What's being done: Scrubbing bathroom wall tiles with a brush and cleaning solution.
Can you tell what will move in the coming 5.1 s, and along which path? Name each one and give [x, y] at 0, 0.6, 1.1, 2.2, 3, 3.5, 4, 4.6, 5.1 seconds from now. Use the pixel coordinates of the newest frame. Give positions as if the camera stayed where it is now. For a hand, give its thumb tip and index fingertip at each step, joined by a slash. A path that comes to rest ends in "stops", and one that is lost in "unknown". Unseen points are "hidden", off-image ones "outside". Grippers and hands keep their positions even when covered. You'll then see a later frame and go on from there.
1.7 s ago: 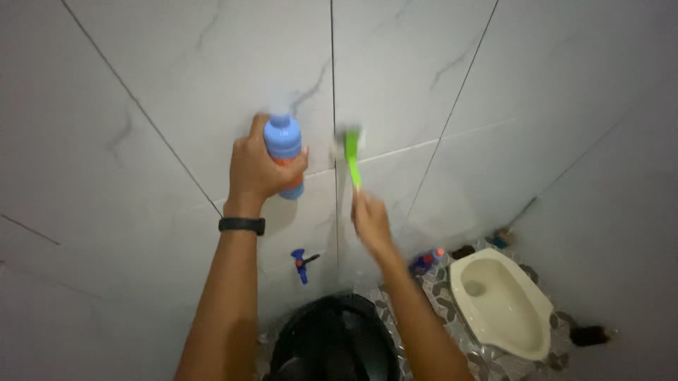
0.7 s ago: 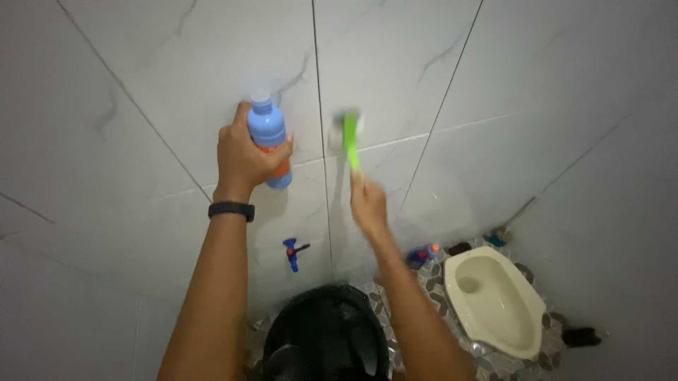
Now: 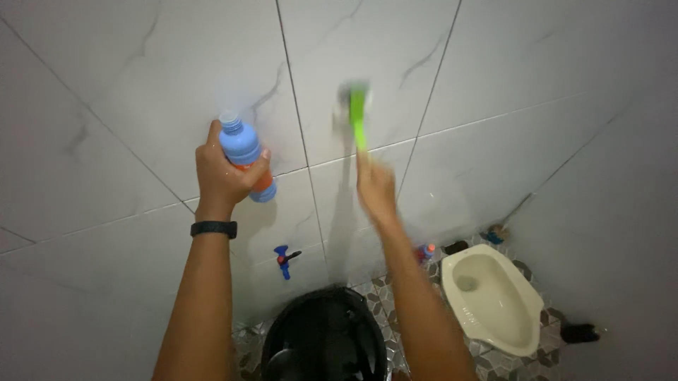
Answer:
green scrub brush: [358, 119] [372, 130] [333, 210] [317, 126] [325, 203] [320, 113] [344, 63] [362, 61] [378, 116]
right hand: [362, 154]/[365, 181] [375, 164]/[372, 191] [337, 229]/[337, 246] [322, 159]/[323, 190] [326, 215]/[327, 242] [327, 145]/[326, 176] [350, 105]/[348, 147] [364, 97]/[366, 141] [381, 145]/[377, 181]

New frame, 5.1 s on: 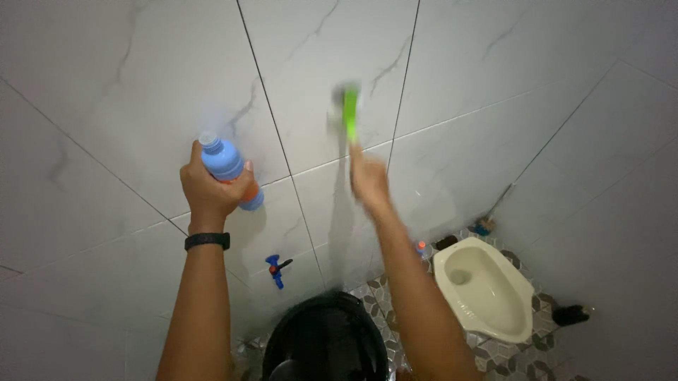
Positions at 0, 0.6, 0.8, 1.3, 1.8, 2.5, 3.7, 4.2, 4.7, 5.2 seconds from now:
blue bottle with orange label: [231, 173] [227, 177] [228, 176] [245, 158] [253, 141] [221, 121] [223, 115] [218, 119] [221, 122] [215, 116]
green scrub brush: [351, 117] [359, 145] [368, 61] [378, 121] [383, 175] [362, 119] [375, 128] [370, 89] outside [372, 49]
left hand: [250, 164]/[217, 147] [245, 163]/[221, 152] [247, 164]/[220, 151] [265, 146]/[234, 134] [271, 123]/[239, 119] [245, 103]/[211, 99] [240, 97]/[217, 91] [231, 98]/[214, 92] [242, 101]/[218, 93] [232, 97]/[210, 88]
right hand: [355, 145]/[354, 179] [366, 169]/[366, 199] [373, 90]/[377, 132] [379, 139]/[382, 175] [387, 189]/[388, 214] [370, 146]/[366, 162] [380, 169]/[379, 144] [377, 135]/[376, 112] [382, 35]/outside [381, 98]/[377, 72]

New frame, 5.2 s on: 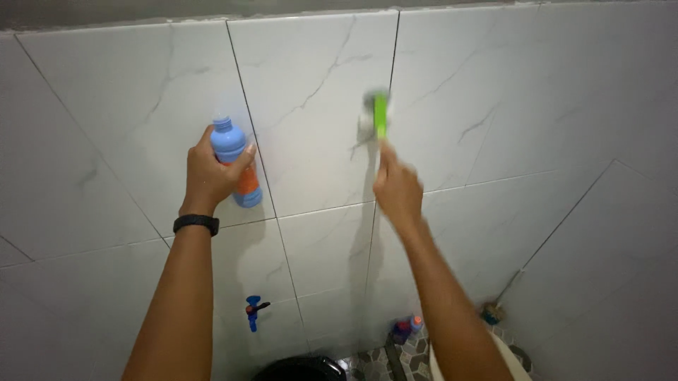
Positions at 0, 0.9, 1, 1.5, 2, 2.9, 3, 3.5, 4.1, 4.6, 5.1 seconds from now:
blue bottle with orange label: [235, 162] [240, 157] [249, 154] [311, 126] [276, 155] [230, 152] [232, 156] [260, 164] [264, 181] outside outside
green scrub brush: [380, 122] [352, 135] [352, 185] [351, 178] [327, 102] [306, 215] [309, 232] [313, 194] [316, 189] [312, 188] [305, 208]
left hand: [253, 148]/[236, 139] [269, 140]/[241, 127] [275, 149]/[239, 122] [328, 127]/[329, 128] [289, 151]/[282, 135] [217, 139]/[242, 140] [219, 140]/[243, 139] [274, 158]/[262, 152] [279, 178]/[266, 168] outside outside/[291, 372]
right hand: [385, 163]/[383, 141] [357, 179]/[357, 156] [357, 220]/[358, 204] [355, 214]/[355, 194] [334, 152]/[332, 129] [312, 250]/[313, 231] [315, 266]/[314, 247] [313, 231]/[318, 216] [316, 225]/[318, 207] [315, 227]/[316, 204] [312, 243]/[309, 224]

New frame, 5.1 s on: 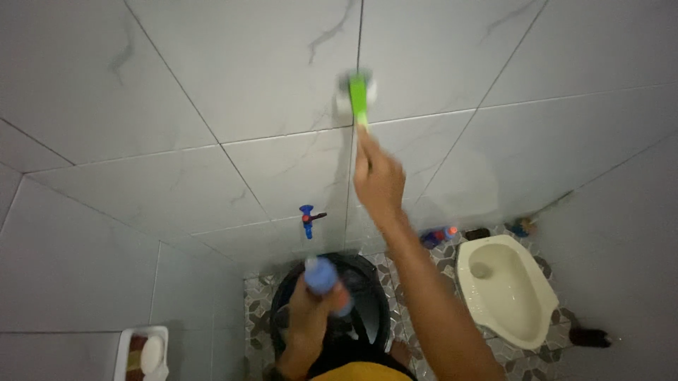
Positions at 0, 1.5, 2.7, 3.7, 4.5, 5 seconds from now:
blue bottle with orange label: [328, 287] [351, 240] [299, 77] [302, 84] [327, 99] [341, 94]
green scrub brush: [359, 103] [365, 70] [360, 21] [355, 137] [411, 21] [395, 117]
left hand: [338, 289]/[328, 276] [361, 238]/[351, 225] [317, 63]/[297, 54] [325, 77]/[297, 50] [350, 99]/[330, 70] [366, 102]/[344, 68]
right hand: [364, 148]/[362, 124] [366, 122]/[367, 94] [356, 91]/[362, 52] [355, 172]/[356, 161] [395, 84]/[405, 46] [387, 157]/[393, 134]

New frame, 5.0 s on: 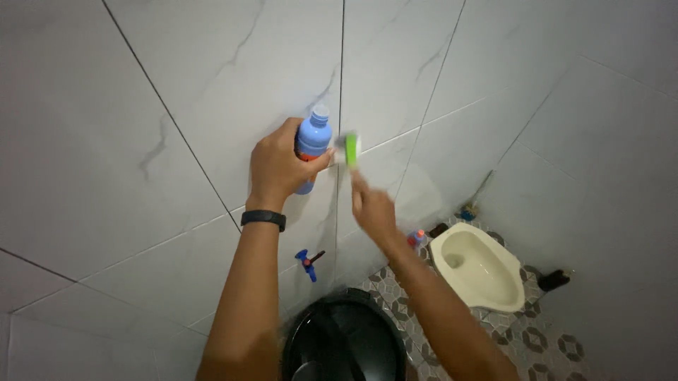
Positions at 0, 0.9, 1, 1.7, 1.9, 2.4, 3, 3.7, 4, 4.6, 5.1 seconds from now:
blue bottle with orange label: [311, 150] [282, 150] [275, 145] [201, 66] [203, 53] [182, 19] [174, 12] [172, 17] [178, 22] [176, 23] [171, 36]
green scrub brush: [352, 155] outside [315, 54] [289, 15] [305, 87] outside outside outside outside outside outside
left hand: [334, 152]/[308, 130] [303, 138]/[282, 132] [298, 136]/[272, 129] [241, 46]/outside [236, 38]/outside [224, 15]/outside [209, 6]/outside [202, 13]/outside [211, 15]/outside [211, 16]/outside [206, 25]/outside
right hand: [355, 189]/[354, 168] [329, 65]/[328, 16] [324, 111]/[319, 79] [305, 88]/[301, 57] [314, 137]/[311, 109] outside outside outside [335, 20]/[327, 4] [352, 6]/[344, 32] [430, 17]/outside

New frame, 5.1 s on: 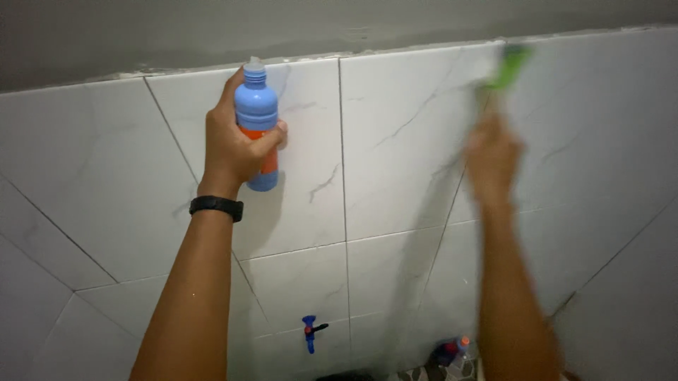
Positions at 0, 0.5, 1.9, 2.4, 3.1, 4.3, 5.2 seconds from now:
blue bottle with orange label: [258, 129] [258, 129] [275, 150] [261, 147] [254, 141] [257, 139] [298, 203]
green scrub brush: [506, 73] [510, 74] [496, 124] [489, 129] [504, 149] [425, 175] [491, 187]
left hand: [283, 125]/[254, 70] [282, 126]/[253, 68] [300, 149]/[278, 119] [284, 141]/[264, 121] [278, 135]/[259, 118] [281, 131]/[258, 119] [317, 199]/[299, 181]
right hand: [477, 132]/[484, 119] [494, 120]/[490, 111] [460, 163]/[471, 151] [469, 169]/[474, 166] [487, 182]/[485, 179] [421, 213]/[428, 214] [472, 214]/[472, 209]

